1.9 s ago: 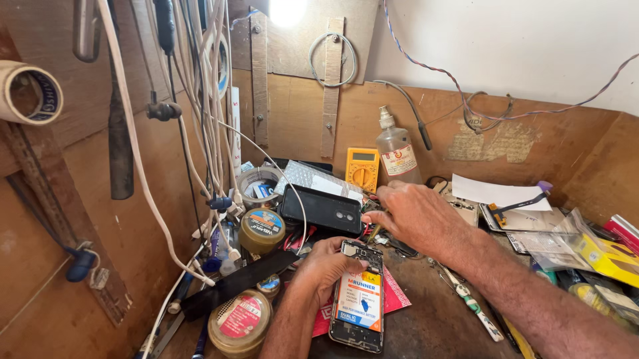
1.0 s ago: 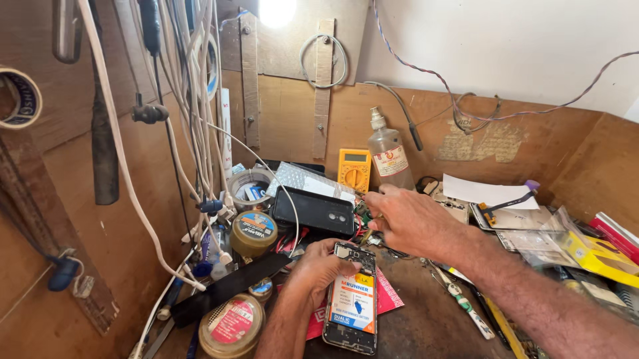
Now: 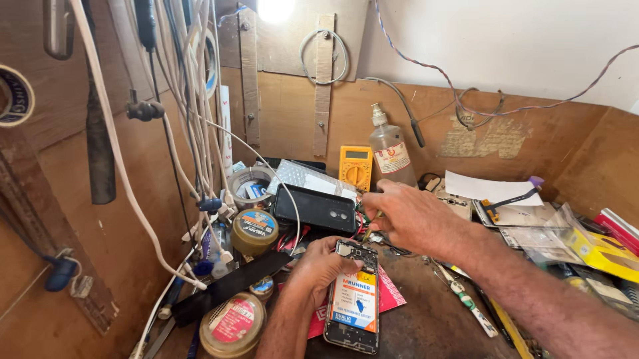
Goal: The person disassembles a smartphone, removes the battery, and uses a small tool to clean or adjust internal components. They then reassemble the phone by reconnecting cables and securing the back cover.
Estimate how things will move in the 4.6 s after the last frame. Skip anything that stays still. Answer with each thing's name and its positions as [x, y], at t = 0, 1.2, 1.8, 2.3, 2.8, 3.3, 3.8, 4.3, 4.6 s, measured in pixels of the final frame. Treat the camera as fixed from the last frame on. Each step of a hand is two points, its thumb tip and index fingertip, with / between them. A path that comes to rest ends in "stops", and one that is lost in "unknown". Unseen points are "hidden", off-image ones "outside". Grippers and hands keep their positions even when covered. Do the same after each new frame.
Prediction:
small yellow screwdriver with black cap: [366, 236] [370, 236] hidden hidden hidden [437, 228] [425, 242] [399, 227] [385, 238]
right hand: [375, 231]/[373, 217] [376, 236]/[378, 226] [376, 238]/[389, 227] [372, 235]/[381, 224] [373, 237]/[379, 222] [418, 232]/[423, 231] [406, 242]/[411, 245] [384, 230]/[378, 240] [366, 242]/[372, 252]

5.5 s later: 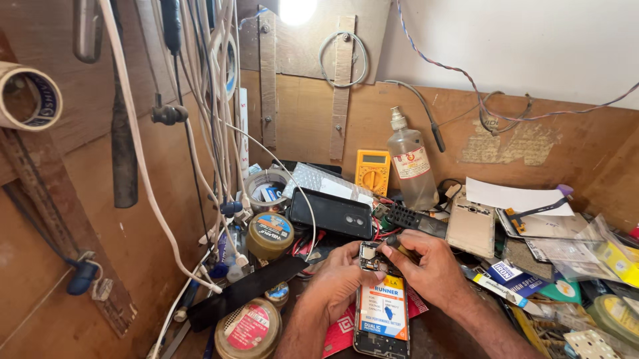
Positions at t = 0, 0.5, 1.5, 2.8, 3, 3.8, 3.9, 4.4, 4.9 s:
opened smartphone with orange and white battery: [381, 302] [383, 304] [383, 301] [382, 302] [382, 302] [383, 299] [382, 298] [383, 239] [348, 235]
small yellow screwdriver with black cap: [402, 249] [402, 252] [399, 249] [397, 251] [396, 248] [426, 246] [429, 247] [448, 275] [430, 258]
left hand: [382, 278]/[380, 251] [382, 279]/[382, 251] [383, 277]/[382, 251] [381, 276]/[376, 250] [381, 277]/[379, 251] [383, 272]/[383, 248] [385, 272]/[386, 247] [314, 211]/[371, 222] [372, 243]/[362, 224]
right hand: [384, 250]/[406, 260] [383, 252]/[405, 262] [385, 254]/[390, 245] [380, 256]/[389, 250] [379, 255]/[386, 249] [395, 245]/[399, 251] [396, 247]/[393, 253] [427, 236]/[430, 247] [400, 249]/[405, 259]

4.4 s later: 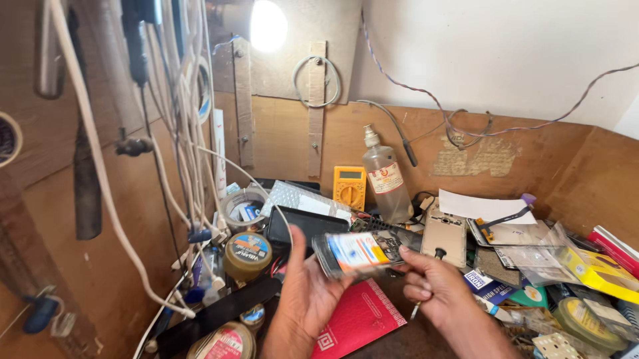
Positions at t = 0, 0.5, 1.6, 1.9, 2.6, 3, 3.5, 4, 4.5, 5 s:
opened smartphone with orange and white battery: [361, 251] [328, 248] [331, 254] [332, 255] [332, 253] [332, 253] [334, 252] [327, 251] stops
small yellow screwdriver with black cap: [426, 284] [408, 269] [400, 275] [400, 265] [403, 271] [402, 265] [462, 265] [412, 275] [402, 289] [423, 300]
white and green toothbrush: hidden hidden [467, 320] [467, 320] [467, 320] [467, 320] [467, 320] [467, 320] [467, 320] [442, 308]
left hand: [292, 226]/[349, 235] [351, 256]/[341, 237] [354, 263]/[349, 251] [356, 266]/[348, 249] [355, 263]/[350, 249] [356, 265]/[348, 247] [358, 262]/[353, 246] [352, 259]/[338, 237] stops
right hand: [405, 247]/[408, 257] [379, 261]/[384, 270] [380, 268]/[377, 260] [382, 262]/[379, 260] [382, 266]/[379, 264] [377, 265]/[380, 265] [439, 275]/[440, 276] [393, 283]/[395, 283] [412, 301]/[407, 283] [449, 302]/[465, 299]

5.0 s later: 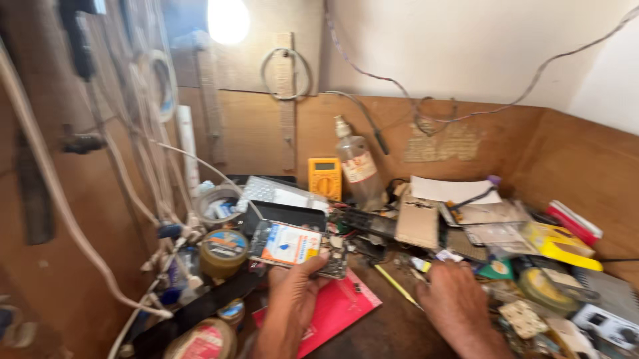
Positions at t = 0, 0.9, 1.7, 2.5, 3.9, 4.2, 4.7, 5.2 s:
white and green toothbrush: [411, 291] [359, 271] [354, 268] [352, 272] [353, 271] [352, 272] [347, 280] [352, 274]
right hand: [420, 284]/[434, 281] [358, 271]/[356, 245] [354, 275]/[349, 246] [354, 277]/[348, 249] [357, 275]/[347, 248] [355, 281]/[342, 247] [351, 283]/[338, 250] [359, 283]/[343, 245]

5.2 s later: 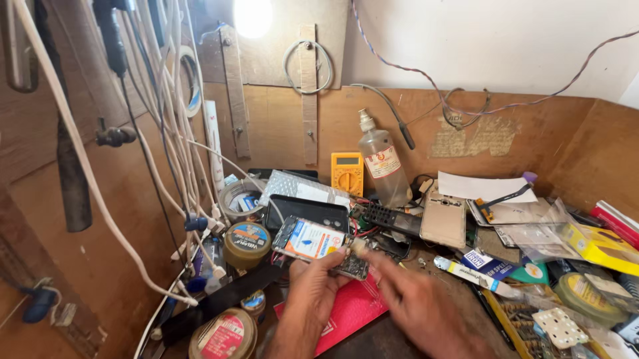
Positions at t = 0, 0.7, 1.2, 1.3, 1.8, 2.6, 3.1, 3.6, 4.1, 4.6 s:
white and green toothbrush: [374, 271] [383, 264] [377, 269] [374, 270] [385, 267] [401, 257] [398, 264] [383, 266] [377, 272] [374, 276]
right hand: [382, 280]/[365, 242] [383, 272]/[374, 243] [381, 276]/[368, 243] [377, 278]/[363, 246] [382, 271]/[375, 242] [401, 263]/[398, 240] [393, 267]/[392, 238] [379, 271]/[373, 242] [378, 272]/[365, 244] [377, 283]/[363, 250]

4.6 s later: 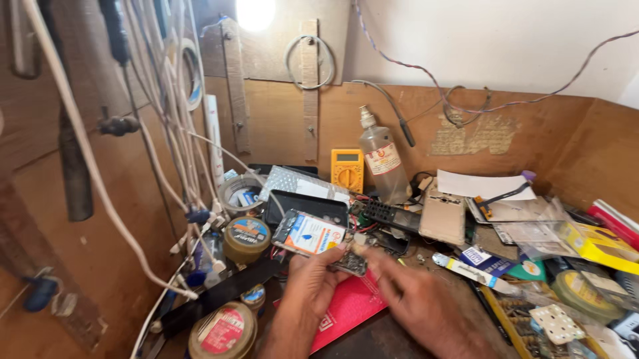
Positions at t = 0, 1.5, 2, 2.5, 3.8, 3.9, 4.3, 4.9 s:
opened smartphone with orange and white battery: [319, 241] [319, 276] [311, 293] [316, 292] [323, 278] stops
white and green toothbrush: [375, 271] [402, 269] [400, 271] [392, 275] [426, 249] [425, 249] [425, 248] [419, 244]
tiny black phone component: [379, 280] [379, 280] [379, 280] hidden [395, 250] [401, 247] [403, 240] [377, 230]
left hand: [342, 247]/[338, 233] [326, 267]/[325, 259] [322, 300]/[309, 286] [328, 296]/[325, 291] [389, 257]/[387, 247] [395, 252]/[399, 243] [396, 246]/[399, 239] [375, 232]/[385, 232]
right hand: [377, 277]/[365, 245] [386, 285]/[396, 273] [391, 280]/[397, 266] [381, 285]/[393, 275] [410, 255]/[403, 257] [414, 251]/[406, 264] [411, 243]/[405, 253] [419, 244]/[415, 221]

